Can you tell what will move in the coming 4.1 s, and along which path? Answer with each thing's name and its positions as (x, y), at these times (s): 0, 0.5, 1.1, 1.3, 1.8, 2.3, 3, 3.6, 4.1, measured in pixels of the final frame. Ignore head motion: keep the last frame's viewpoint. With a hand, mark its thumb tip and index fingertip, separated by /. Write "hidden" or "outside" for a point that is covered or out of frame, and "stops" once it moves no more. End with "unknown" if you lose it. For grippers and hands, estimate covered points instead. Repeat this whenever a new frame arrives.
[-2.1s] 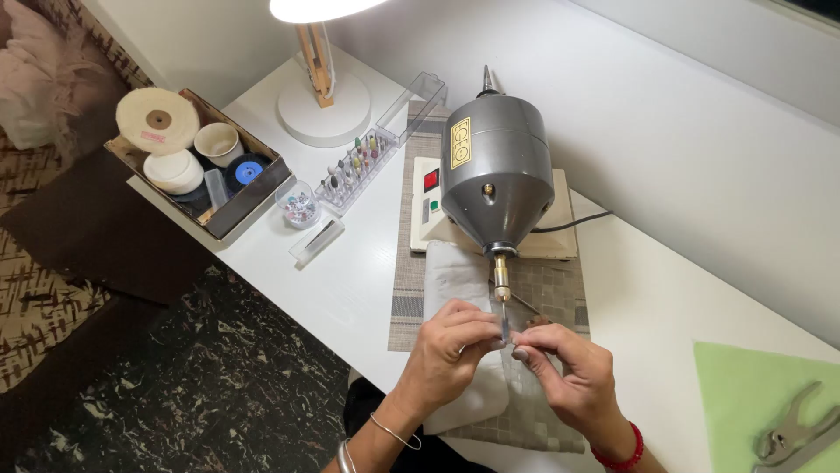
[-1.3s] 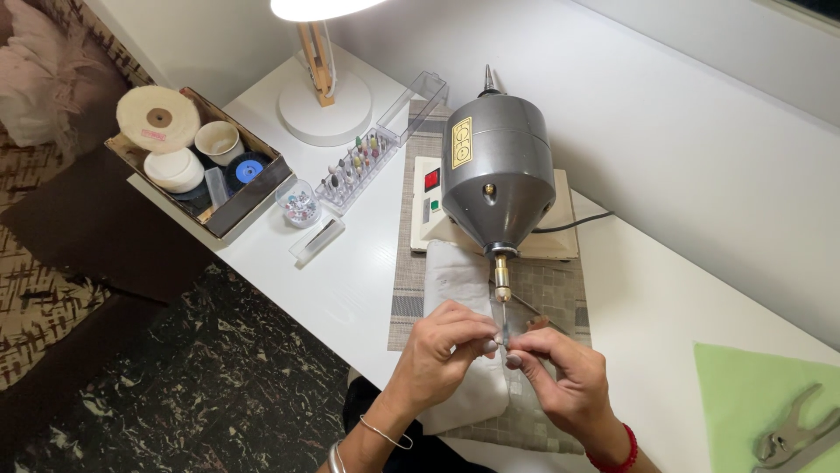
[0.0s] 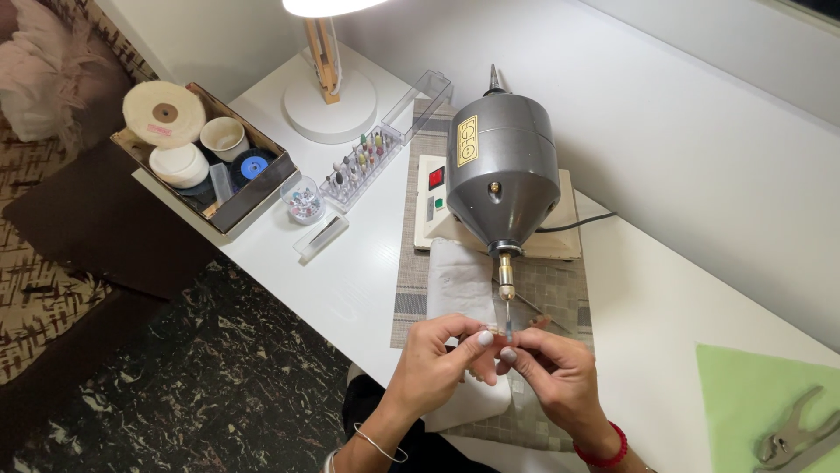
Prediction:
pink partial denture: (491, 352) (494, 341) (495, 337) (496, 337) (501, 339) (503, 347) (506, 344) (506, 348) (507, 351)
left hand: (495, 333)/(500, 344) (484, 340)/(494, 334) (489, 332)/(495, 332) (488, 336)/(496, 328) (495, 335)/(499, 329) (499, 344)/(506, 341) (500, 342)/(503, 337) (504, 349)/(505, 344) (510, 344)/(511, 350)
right hand: (507, 352)/(497, 343) (500, 350)/(489, 332) (506, 346)/(499, 331) (506, 346)/(498, 330) (508, 350)/(507, 335) (511, 359)/(510, 347) (516, 356)/(515, 344) (519, 360)/(518, 350) (527, 356)/(518, 345)

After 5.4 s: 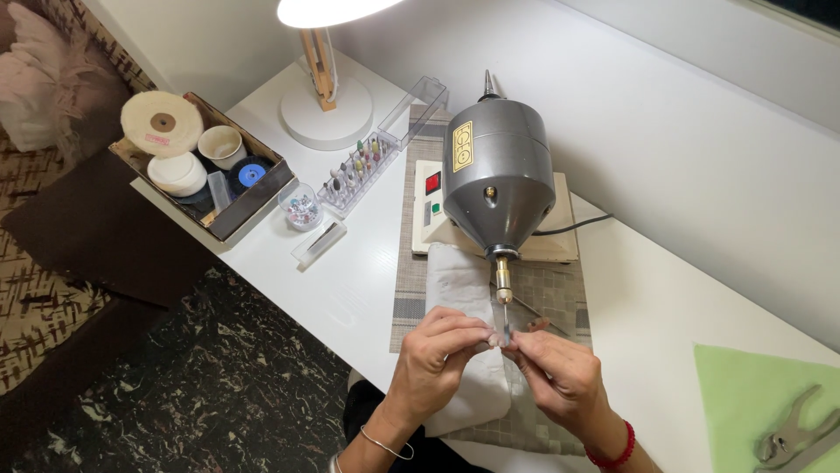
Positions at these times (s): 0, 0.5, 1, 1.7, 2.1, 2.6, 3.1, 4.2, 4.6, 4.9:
pink partial denture: (497, 340) (505, 343) (484, 358) (484, 361) (483, 361) (489, 358) (488, 353) (500, 342) (500, 351) (497, 353)
left hand: (489, 343)/(492, 335) (496, 340)/(500, 336) (483, 339)/(494, 338) (480, 341)/(497, 338) (476, 343)/(490, 344) (489, 347)/(498, 369) (485, 334)/(500, 353) (491, 342)/(499, 334) stops
right hand: (512, 352)/(508, 343) (520, 356)/(517, 344) (502, 358)/(497, 350) (499, 355)/(487, 351) (497, 356)/(485, 338) (506, 353)/(495, 340) (503, 346)/(495, 349) (512, 354)/(503, 338) (514, 363)/(509, 348) (517, 358)/(513, 348)

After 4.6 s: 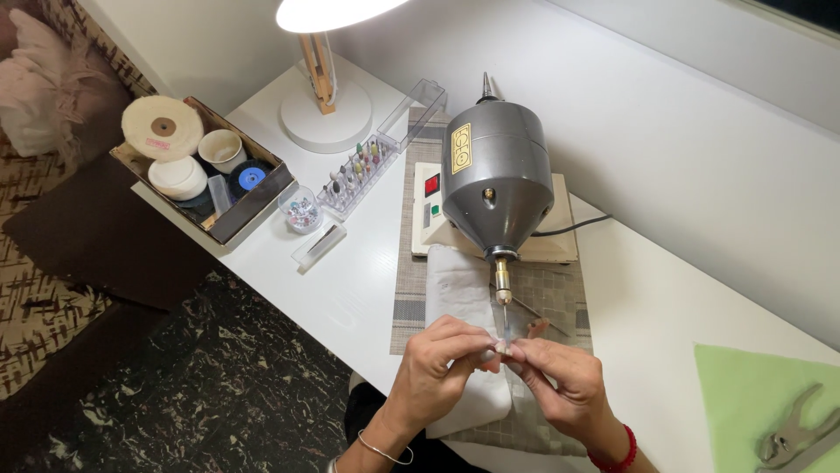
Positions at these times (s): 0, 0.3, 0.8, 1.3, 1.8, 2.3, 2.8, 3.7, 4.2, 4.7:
pink partial denture: (499, 352) (497, 355) (502, 353) (506, 349) (499, 353) (499, 353) (493, 344) (499, 337) (500, 331) (497, 322)
left hand: (493, 350)/(498, 345) (494, 343)/(499, 340) (497, 350)/(501, 346) (508, 351)/(505, 345) (496, 348)/(499, 345) (490, 349)/(497, 344) (482, 347)/(484, 338) (489, 328)/(494, 324) (476, 314)/(494, 322) (480, 328)/(484, 329)
right hand: (514, 364)/(509, 350) (517, 359)/(512, 349) (519, 363)/(513, 351) (525, 359)/(514, 345) (517, 362)/(510, 351) (516, 361)/(511, 353) (501, 358)/(493, 341) (511, 355)/(507, 344) (518, 347)/(511, 335) (529, 336)/(518, 325)

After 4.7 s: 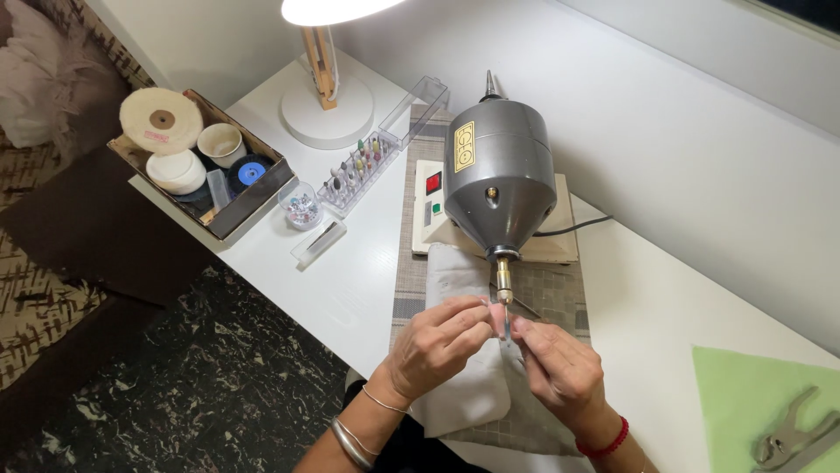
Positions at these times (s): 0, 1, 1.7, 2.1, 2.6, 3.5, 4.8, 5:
pink partial denture: (500, 321) (491, 351) (496, 343) (494, 333) (502, 337) (496, 340) (495, 343) (491, 347)
left hand: (483, 327)/(487, 328) (477, 348)/(480, 316) (488, 339)/(500, 319) (481, 338)/(488, 309) (493, 342)/(498, 317) (492, 344)/(491, 321) (485, 354)/(488, 322) (490, 365)/(481, 327)
right hand: (531, 335)/(520, 324) (516, 356)/(500, 342) (527, 336)/(525, 338) (528, 329)/(526, 332) (536, 327)/(534, 331) (528, 327)/(526, 327) (528, 332)/(528, 328) (520, 334)/(519, 318)

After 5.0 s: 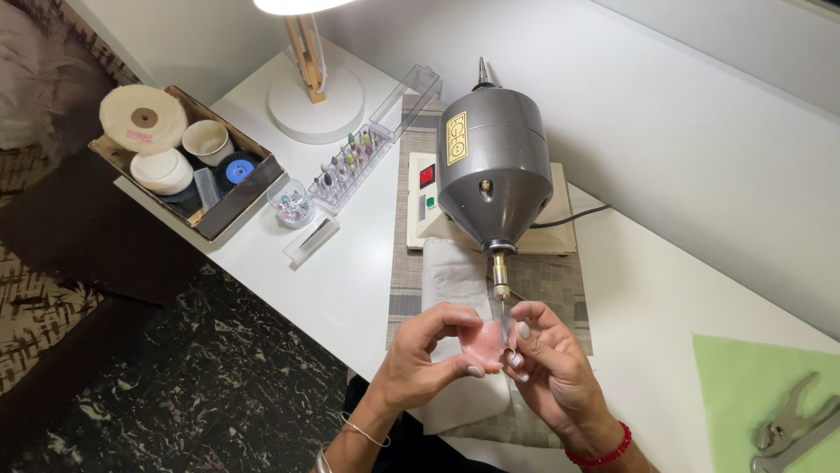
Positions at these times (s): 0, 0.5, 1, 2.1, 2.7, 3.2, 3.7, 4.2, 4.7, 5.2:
pink partial denture: (487, 346) (488, 343) (492, 340) (493, 341) (520, 342) (498, 339) (522, 351) (523, 334) (510, 330) (499, 332)
left hand: (487, 365)/(476, 326) (489, 367)/(479, 321) (508, 359)/(488, 323) (485, 350)/(474, 304) (507, 361)/(492, 297) (491, 361)/(489, 306) (500, 361)/(512, 321) (499, 324)/(512, 308) (488, 325)/(496, 303) (481, 338)/(485, 305)
right hand: (517, 332)/(515, 315) (518, 332)/(515, 310) (524, 325)/(515, 311) (525, 340)/(528, 332) (549, 342)/(549, 339) (528, 347)/(527, 344) (554, 354)/(548, 352) (545, 353)/(547, 347) (537, 348)/(533, 351) (523, 345)/(521, 347)

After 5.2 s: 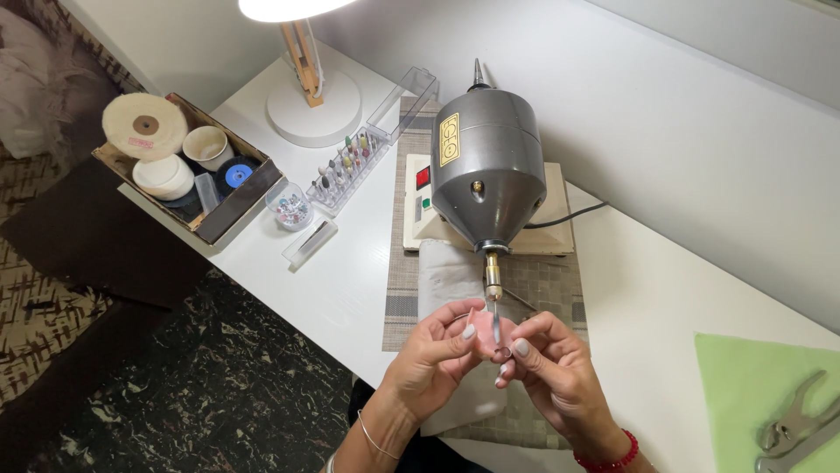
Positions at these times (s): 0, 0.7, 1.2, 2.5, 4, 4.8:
pink partial denture: (493, 332) (469, 344) (477, 340) (512, 359) (482, 326) (501, 351)
left hand: (475, 338)/(481, 305) (456, 358)/(454, 312) (466, 350)/(468, 307) (490, 342)/(506, 326) (471, 377)/(482, 322) (496, 346)/(494, 345)
right hand: (518, 345)/(516, 347) (496, 352)/(486, 345) (499, 352)/(502, 352) (517, 394)/(529, 381) (482, 350)/(491, 345) (514, 360)/(505, 348)

